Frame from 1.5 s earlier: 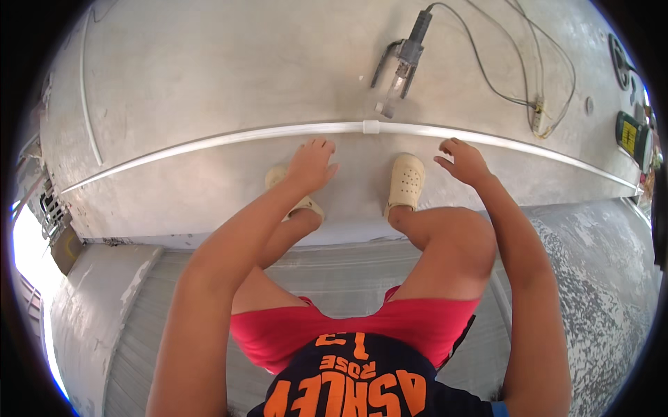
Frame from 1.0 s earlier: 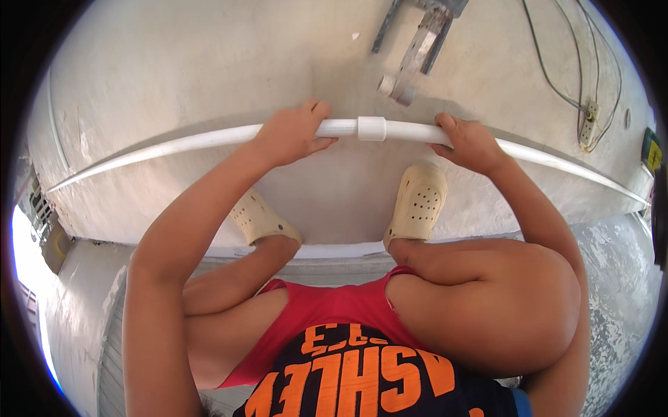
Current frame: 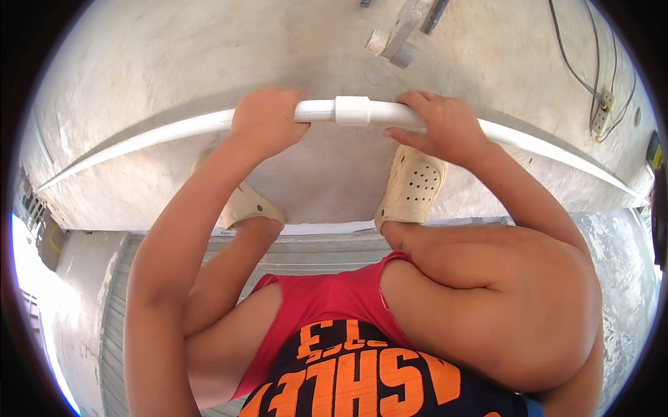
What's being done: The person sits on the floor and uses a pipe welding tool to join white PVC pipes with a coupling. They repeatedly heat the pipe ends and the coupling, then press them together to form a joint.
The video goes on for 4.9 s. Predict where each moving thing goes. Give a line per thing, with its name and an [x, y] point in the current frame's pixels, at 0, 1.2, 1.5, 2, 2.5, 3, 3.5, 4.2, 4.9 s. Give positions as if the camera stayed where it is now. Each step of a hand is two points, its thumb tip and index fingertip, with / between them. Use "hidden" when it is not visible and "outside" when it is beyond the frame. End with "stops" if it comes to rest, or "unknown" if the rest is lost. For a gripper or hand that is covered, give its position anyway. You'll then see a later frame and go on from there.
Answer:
long white PVC pipe with coupling: [353, 111] [353, 112] [353, 111] [350, 110] [352, 101] [354, 86] [355, 72] [353, 87] [353, 104]
left hand: [300, 123]/[291, 116] [330, 121]/[306, 105] [331, 122]/[307, 102] [315, 119]/[303, 98] [314, 110]/[303, 92] [306, 99]/[299, 72] [297, 79]/[296, 62] [300, 95]/[295, 78] [311, 114]/[310, 94]
right hand: [401, 135]/[403, 109] [417, 128]/[410, 103] [418, 126]/[411, 103] [424, 124]/[427, 103] [427, 117]/[433, 94] [435, 105]/[442, 84] [445, 92]/[451, 72] [443, 104]/[453, 88] [435, 119]/[440, 103]

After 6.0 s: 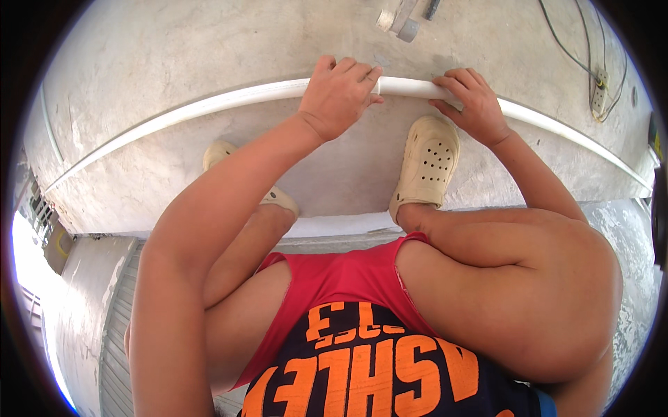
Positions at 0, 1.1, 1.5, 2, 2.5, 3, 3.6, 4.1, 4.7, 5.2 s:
left hand: [378, 99]/[378, 70] [367, 99]/[366, 71] [361, 104]/[360, 74] [369, 104]/[373, 78] [367, 104]/[370, 71] [306, 103]/[305, 81] [319, 84]/[304, 72] [318, 73]/[309, 77] [221, 66]/[241, 49] [222, 108]/[219, 98]
right hand: [438, 101]/[438, 82] [435, 103]/[438, 82] [434, 104]/[434, 83] [434, 105]/[432, 85] [427, 103]/[423, 86] [440, 106]/[440, 85] [442, 107]/[444, 85] [441, 105]/[445, 85] [491, 31]/[502, 34] unknown

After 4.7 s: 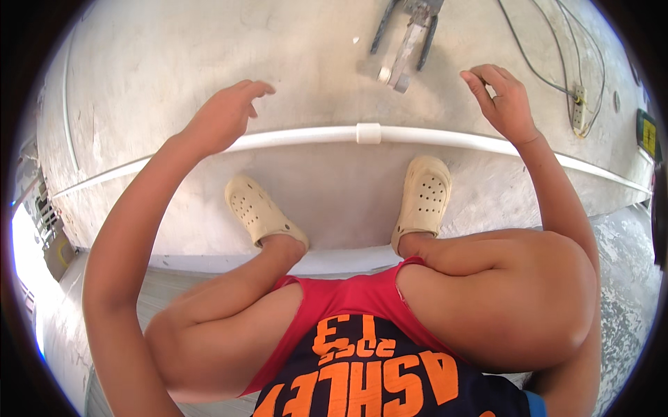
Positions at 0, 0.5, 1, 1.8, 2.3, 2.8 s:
pipe welding tool: [411, 38] [411, 38] [411, 38] [383, 14] [368, 3] [366, 18]
left hand: [246, 112]/[263, 99] [243, 150]/[240, 140] [232, 160]/[229, 151] [230, 149]/[227, 140] [220, 150]/[217, 140] [228, 151]/[225, 144]
right hand: [462, 75]/[471, 74] outside outside [433, 22]/outside outside [421, 29]/[416, 17]

